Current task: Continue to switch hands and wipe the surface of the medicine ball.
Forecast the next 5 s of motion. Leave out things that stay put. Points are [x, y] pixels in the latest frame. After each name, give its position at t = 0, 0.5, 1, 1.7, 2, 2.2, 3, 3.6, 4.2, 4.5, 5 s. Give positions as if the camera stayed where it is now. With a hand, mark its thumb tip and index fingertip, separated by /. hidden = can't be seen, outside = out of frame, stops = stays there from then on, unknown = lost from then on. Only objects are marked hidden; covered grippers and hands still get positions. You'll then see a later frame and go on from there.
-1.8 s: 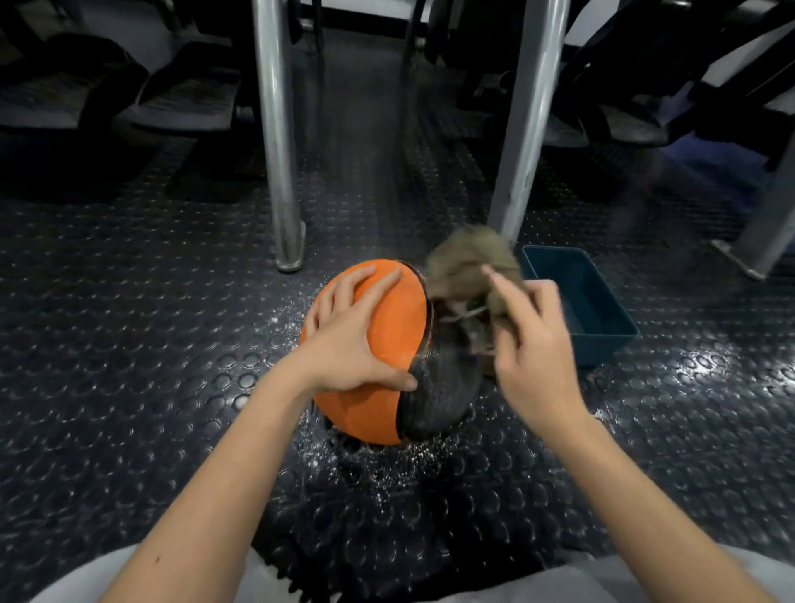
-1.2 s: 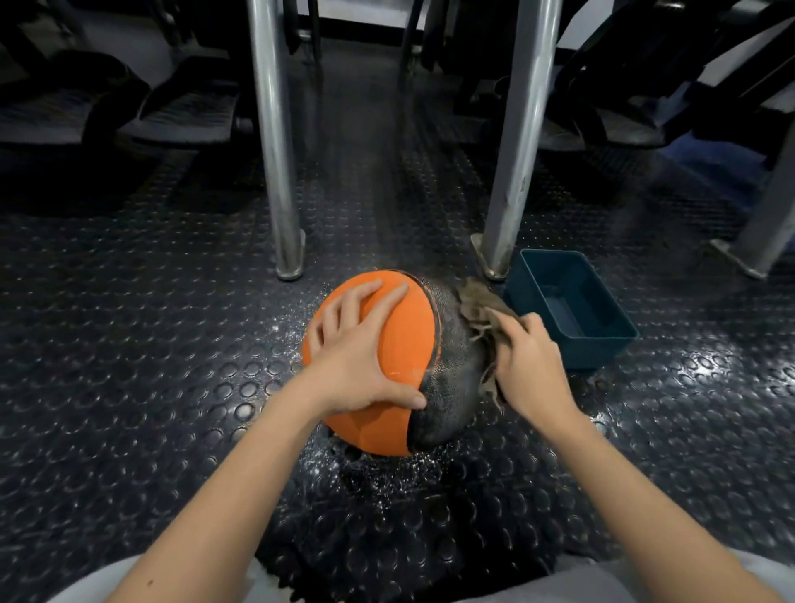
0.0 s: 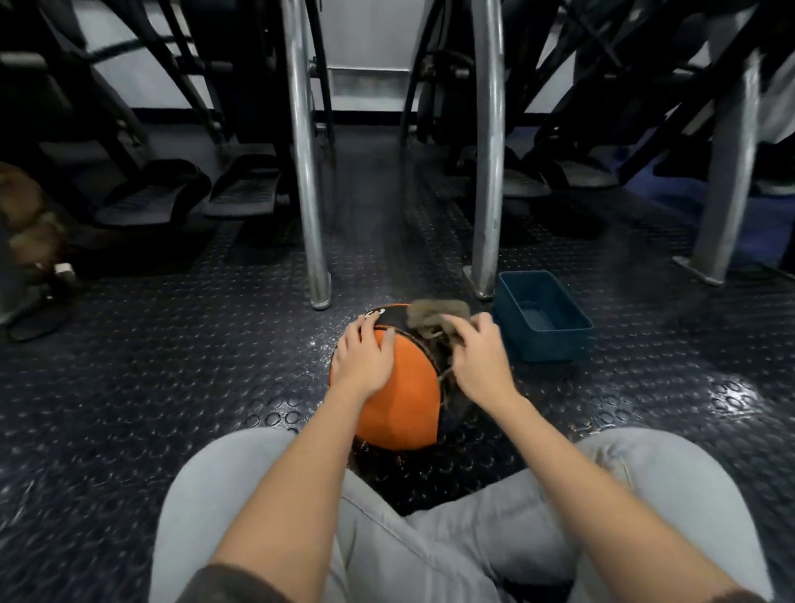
orange and black medicine ball: [399, 377] [403, 388] [401, 385] [400, 381] [407, 377] [400, 377] [387, 375] [386, 378] [375, 375] [372, 374] [364, 373]
frayed olive cloth: [436, 320] [411, 315] [422, 329] [421, 303] [472, 329] [435, 294] [438, 297] [456, 323] [413, 288] [454, 331] [430, 306]
left hand: [389, 329]/[375, 312] [400, 346]/[382, 320] [395, 348]/[381, 318] [403, 342]/[380, 307] [398, 358]/[383, 311] [385, 360]/[373, 314] [374, 322]/[358, 314] [386, 307]/[383, 301] [375, 319]/[381, 310] [363, 317]/[370, 309] [346, 316]/[352, 308]
right hand: [458, 340]/[446, 313] [439, 333]/[419, 308] [450, 346]/[428, 319] [441, 317]/[423, 295] [494, 339]/[473, 317] [464, 319]/[438, 296] [458, 315]/[444, 294] [478, 335]/[465, 315] [436, 325]/[414, 297] [476, 337]/[461, 316] [452, 324]/[440, 301]

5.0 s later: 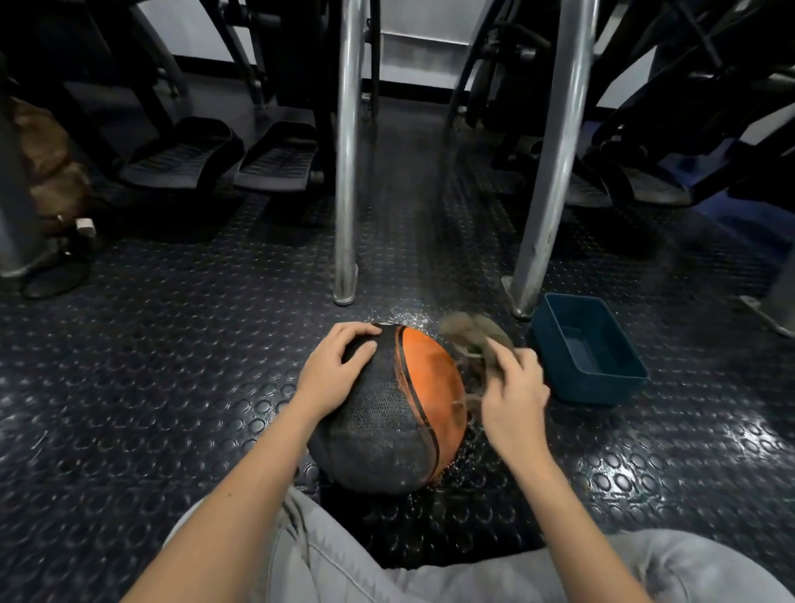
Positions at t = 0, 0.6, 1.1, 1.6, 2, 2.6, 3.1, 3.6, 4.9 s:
frayed olive cloth: [473, 341] [457, 363] [458, 363] [480, 400] [481, 404] [489, 381] [493, 369] [451, 311] [477, 324]
right hand: [498, 367]/[486, 336] [478, 398]/[456, 364] [483, 390]/[457, 359] [505, 397]/[483, 370] [499, 413]/[479, 380] [519, 399]/[512, 358] [509, 397]/[508, 358] [477, 353]/[460, 308] [503, 352]/[483, 319]

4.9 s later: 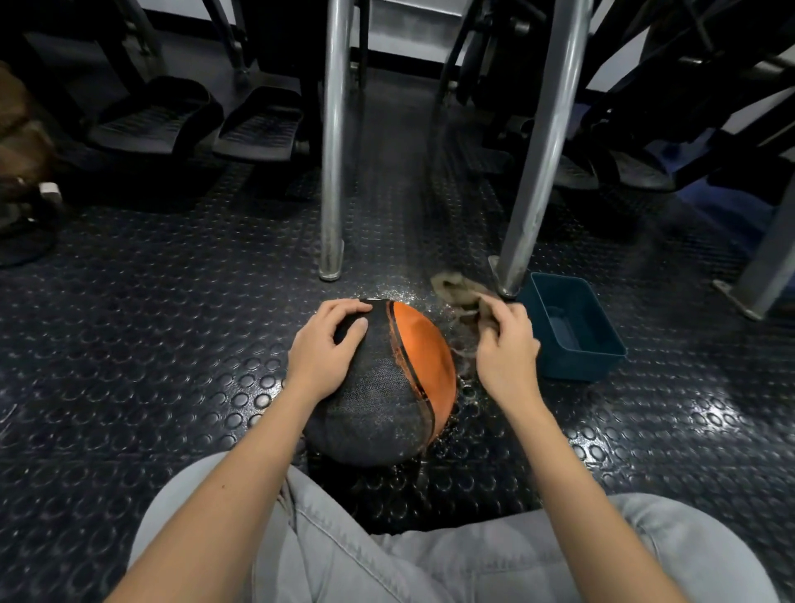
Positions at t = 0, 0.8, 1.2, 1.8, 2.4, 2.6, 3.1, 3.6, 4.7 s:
orange and black medicine ball: [378, 383] [381, 382] [382, 382] [383, 380] [390, 382] [389, 381] [392, 375] [397, 361] [396, 363]
frayed olive cloth: [466, 298] [474, 312] [484, 327] [441, 305] [484, 368] [461, 310] [438, 329] [445, 326] [442, 302]
left hand: [363, 314]/[371, 308] [378, 314]/[386, 305] [381, 313]/[388, 305] [382, 310]/[389, 303] [401, 315]/[407, 306] [401, 310]/[407, 304] [406, 301]/[411, 297] [410, 324]/[411, 298] [408, 329]/[408, 299]
right hand: [490, 326]/[472, 293] [498, 330]/[484, 304] [506, 340]/[494, 315] [463, 347]/[441, 311] [505, 378]/[493, 353] [486, 344]/[468, 308] [467, 356]/[439, 323] [473, 354]/[450, 321] [471, 328]/[454, 291]

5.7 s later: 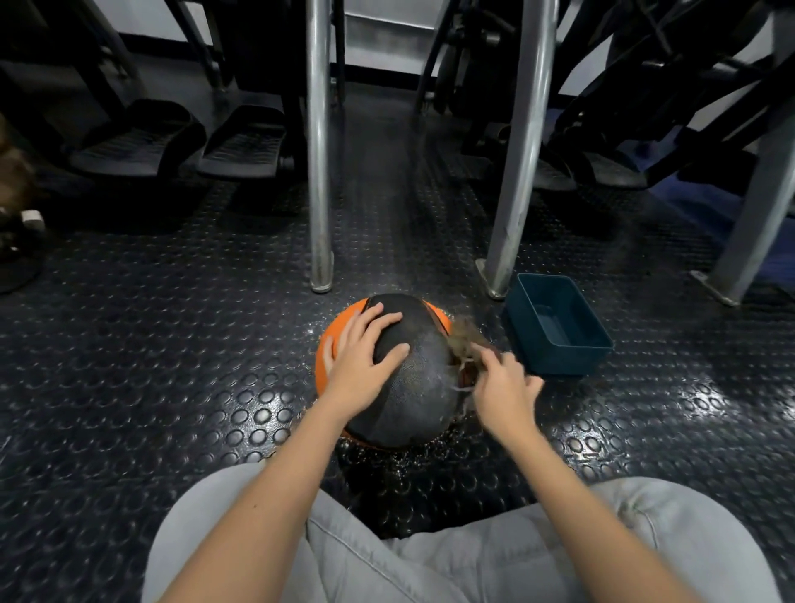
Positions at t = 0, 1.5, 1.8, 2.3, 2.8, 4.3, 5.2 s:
orange and black medicine ball: [393, 372] [391, 385] [393, 388] [391, 387] [383, 377] [384, 368] [389, 368]
frayed olive cloth: [467, 344] [431, 332] [423, 320] [418, 344] [437, 345] [437, 347] [469, 383]
left hand: [408, 340]/[403, 312] [390, 333]/[379, 310] [396, 341]/[386, 314] [382, 336]/[375, 312] [353, 320]/[341, 307] [367, 320]/[338, 325] [385, 333]/[361, 309]
right hand: [490, 370]/[476, 338] [459, 361]/[439, 329] [451, 351]/[431, 319] [454, 374]/[425, 337] [451, 379]/[441, 341] [448, 378]/[442, 340] [479, 391]/[474, 363]

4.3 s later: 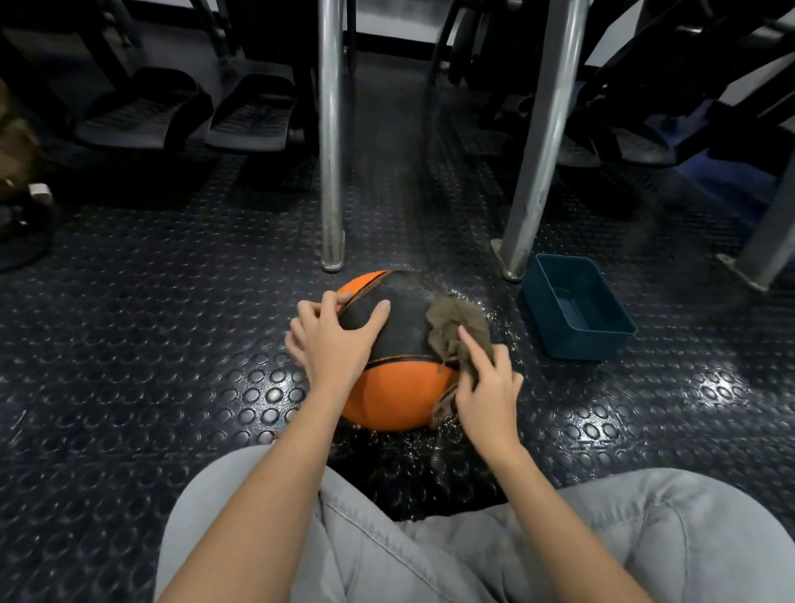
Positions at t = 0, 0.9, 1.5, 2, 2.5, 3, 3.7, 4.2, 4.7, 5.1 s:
orange and black medicine ball: [400, 351] [406, 350] [406, 350] [402, 349] [405, 350] [412, 353] [416, 355] [418, 359] [414, 366] [412, 372]
frayed olive cloth: [456, 329] [487, 367] [457, 318] [454, 337] [461, 335] [485, 335] [458, 298] [453, 302] [457, 320] [448, 308]
left hand: [384, 300]/[352, 305] [402, 314]/[377, 288] [403, 315]/[377, 289] [394, 314]/[367, 290] [401, 316]/[375, 290] [418, 322]/[393, 291] [421, 331]/[399, 295] [427, 337]/[409, 298] [408, 302]/[401, 284] [406, 305]/[404, 290]
right hand: [466, 362]/[460, 323] [497, 375]/[492, 347] [468, 358]/[454, 321] [460, 378]/[444, 338] [470, 376]/[457, 335] [496, 361]/[486, 330] [479, 329]/[456, 299] [484, 338]/[456, 308] [479, 355]/[456, 322] [488, 321]/[448, 295]

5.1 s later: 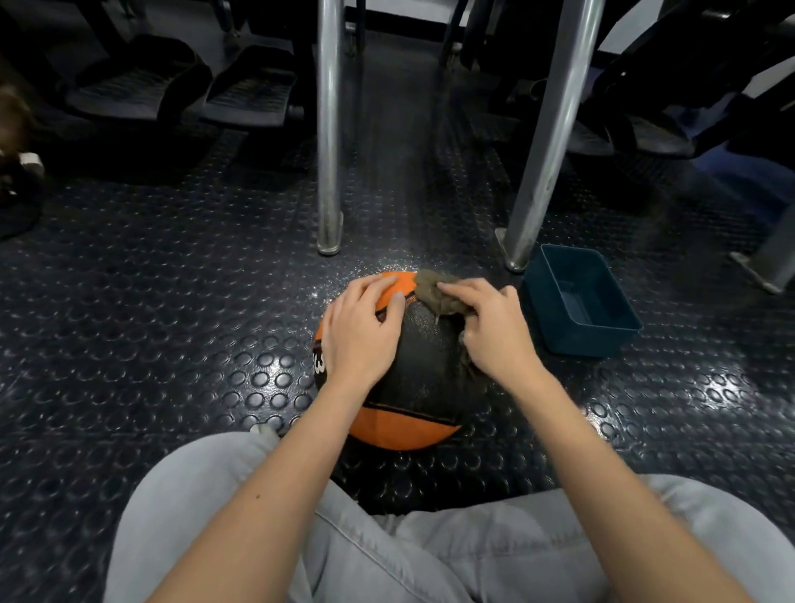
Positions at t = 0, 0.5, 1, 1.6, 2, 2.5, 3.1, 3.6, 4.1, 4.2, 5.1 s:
orange and black medicine ball: [400, 361] [402, 363] [401, 362] [407, 366] [416, 365] [420, 364] [411, 362] stops
frayed olive cloth: [441, 295] [445, 296] [443, 296] [456, 297] [472, 300] [481, 302] [458, 324] [458, 326] [469, 301] [467, 304] [466, 298]
left hand: [396, 289]/[395, 274] [406, 292]/[401, 274] [409, 290]/[402, 272] [435, 372]/[426, 282] [456, 377]/[443, 281] [464, 376]/[446, 281] [439, 385]/[432, 280] [453, 382]/[438, 282] [448, 379]/[431, 279] [451, 378]/[431, 278] [455, 376]/[429, 278]
right hand: [483, 310]/[442, 281] [489, 310]/[447, 287] [478, 309]/[440, 284] [498, 303]/[453, 276] [512, 314]/[469, 286] [518, 318]/[478, 292] [491, 359]/[449, 331] [493, 355]/[448, 333] [466, 309]/[467, 281] [468, 304]/[466, 286] [470, 284]/[464, 278]

